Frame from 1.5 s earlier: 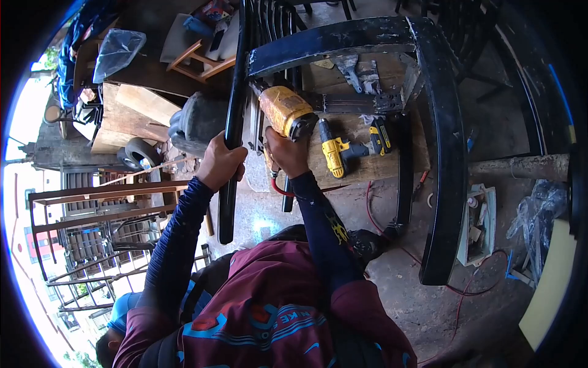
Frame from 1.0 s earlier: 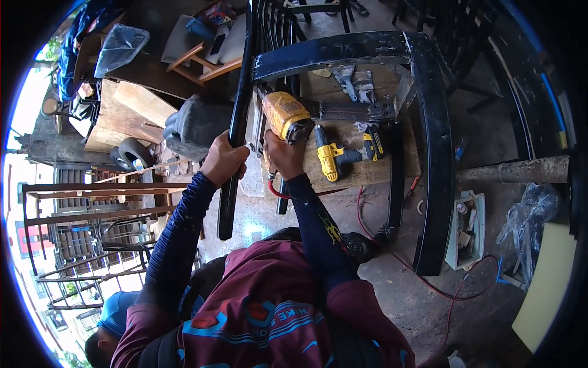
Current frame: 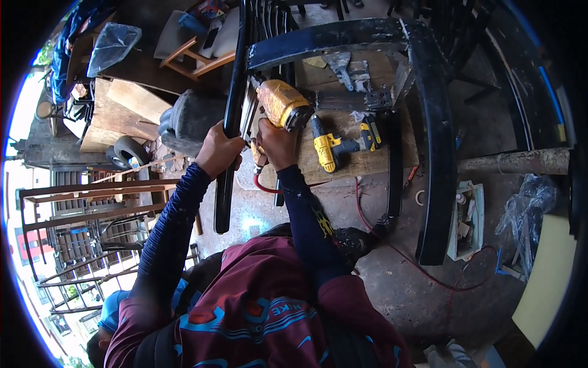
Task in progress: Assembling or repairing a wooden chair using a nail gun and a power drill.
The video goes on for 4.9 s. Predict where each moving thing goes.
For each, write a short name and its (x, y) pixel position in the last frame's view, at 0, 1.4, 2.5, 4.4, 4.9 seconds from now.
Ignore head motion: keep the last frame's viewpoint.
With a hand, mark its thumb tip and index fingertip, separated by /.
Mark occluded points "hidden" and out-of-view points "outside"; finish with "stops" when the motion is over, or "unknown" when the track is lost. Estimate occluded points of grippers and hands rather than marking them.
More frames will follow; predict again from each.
yellow pneumatic nail gun: (278, 109) (377, 110) (388, 98) (387, 89) (357, 217)
left hand: (246, 141)/(241, 138) (314, 58)/(304, 17) (355, 53)/(341, 34) (357, 55)/(344, 31) (363, 55)/(353, 26)
right hand: (281, 121)/(271, 123) (356, 122)/(378, 116) (358, 107)/(386, 107) (362, 99)/(380, 100) (351, 223)/(363, 220)

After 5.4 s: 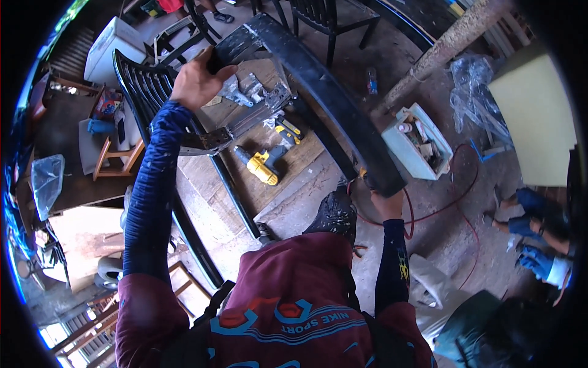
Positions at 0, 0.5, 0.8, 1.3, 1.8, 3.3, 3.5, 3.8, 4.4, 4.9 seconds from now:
yellow pneumatic nail gun: (364, 177) (333, 140) (351, 126) (383, 138) (386, 141) hidden (363, 147) (294, 155) (249, 134) (247, 135)
left hand: (237, 69)/(213, 45) (235, 82)/(211, 55) (239, 73)/(210, 50) (234, 86)/(197, 62) (359, 112)/(318, 119) (245, 246)/(234, 239) (199, 227)/(169, 225) (212, 214)/(177, 203) (211, 220)/(179, 206) (210, 221)/(178, 207)
right hand: (374, 187)/(379, 178) (342, 146)/(341, 135) (342, 140)/(346, 137) (382, 150)/(385, 145) (388, 154)/(389, 152) (377, 150)/(379, 147) (366, 162)/(366, 157) (294, 174)/(293, 166) (248, 139)/(249, 139) (247, 141)/(247, 139)

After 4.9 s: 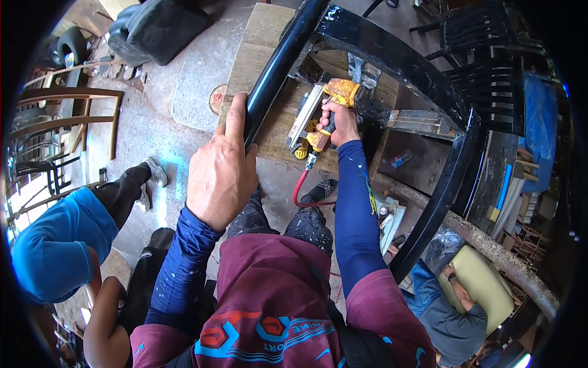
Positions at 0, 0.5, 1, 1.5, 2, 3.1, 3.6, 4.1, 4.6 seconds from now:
yellow pneumatic nail gun: (331, 101) (323, 108) (300, 133) (302, 110) (295, 104) (291, 103) (335, 171) (362, 207) (374, 223)
left hand: (248, 149)/(237, 96) (248, 144)/(237, 93) (248, 140)/(239, 93) (252, 141)/(238, 90) (274, 163)/(271, 106) (274, 165)/(275, 109) (251, 158)/(252, 96) (278, 150)/(297, 102) (419, 240)/(420, 190)
right hand: (325, 105)/(326, 102) (314, 112)/(315, 110) (286, 135)/(291, 128) (295, 123)/(297, 122) (295, 131)/(308, 119) (290, 115)/(299, 112) (335, 187)/(351, 169) (358, 241)/(366, 237) (368, 233)/(375, 228)

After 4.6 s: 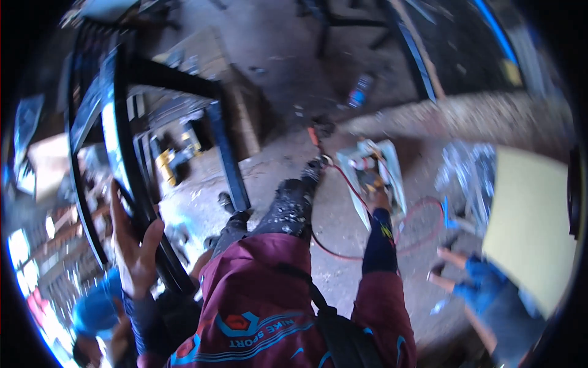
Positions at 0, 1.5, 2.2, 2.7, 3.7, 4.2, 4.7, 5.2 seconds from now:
yellow and black cordless drill: (176, 161) (204, 168) (207, 245) (269, 269) (284, 270) (298, 243) (293, 234) (339, 283)
left hand: (160, 222)/(119, 178) (187, 159)/(181, 159) (189, 211)/(200, 213) (250, 230)/(256, 231) (257, 229)/(264, 231) (284, 171)/(283, 170) (290, 164)/(289, 161) (320, 227)/(329, 230)
right hand: (369, 197)/(378, 187) (220, 236)/(212, 221) (211, 246)/(208, 236) (273, 268)/(272, 256) (283, 281)/(286, 265) (284, 243)/(285, 240) (284, 236)/(284, 231) (333, 295)/(327, 279)

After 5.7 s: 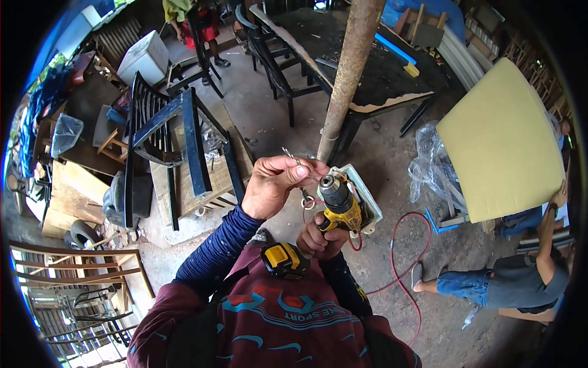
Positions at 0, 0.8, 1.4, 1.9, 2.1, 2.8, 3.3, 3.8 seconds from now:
yellow and black cordless drill: (333, 218) (302, 210) (278, 201) (281, 201) (275, 199) (278, 212) (250, 220) (205, 233)
metal drill bit: (300, 164) (291, 157) (265, 143) (282, 132) (259, 135) (279, 154) (248, 157) (244, 192)
left hand: (303, 167)/(311, 163) (304, 167)/(312, 153) (284, 181)/(266, 123) (284, 185)/(250, 121) (277, 173)/(257, 126) (305, 185)/(296, 177) (273, 189)/(244, 162) (218, 216)/(220, 188)
right hand: (332, 235)/(319, 221) (313, 220)/(297, 209) (289, 215)/(277, 205) (291, 212)/(279, 198) (288, 212)/(274, 198) (291, 220)/(278, 221) (271, 227)/(255, 224) (229, 241)/(216, 243)

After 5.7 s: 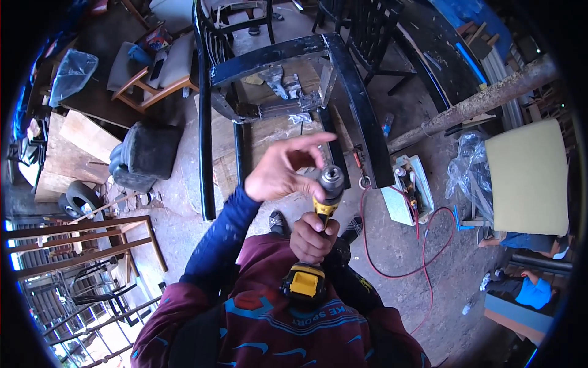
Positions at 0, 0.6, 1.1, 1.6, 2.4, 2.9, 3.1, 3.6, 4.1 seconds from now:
yellow and black cordless drill: (320, 216) (322, 213) (319, 211) (299, 222) (301, 227) (289, 226) stops
metal drill bit: (332, 163) (329, 152) (313, 146) (312, 178) (327, 211) (323, 208) (321, 205) (318, 191) (318, 188)
left hand: (320, 201)/(336, 145) (342, 208)/(358, 153) (355, 192)/(361, 144) (331, 236)/(317, 226) (315, 256)/(320, 235) (315, 252)/(300, 218) (301, 253)/(300, 223) (309, 235)/(307, 219) (317, 248)/(299, 218)
right hand: (330, 231)/(321, 230) (330, 232)/(316, 233) (326, 224)/(310, 217) (294, 211)/(298, 197) (310, 224)/(312, 216) (310, 214)/(309, 213) (308, 209)/(307, 210) (307, 200)/(311, 209) (315, 184)/(319, 194)

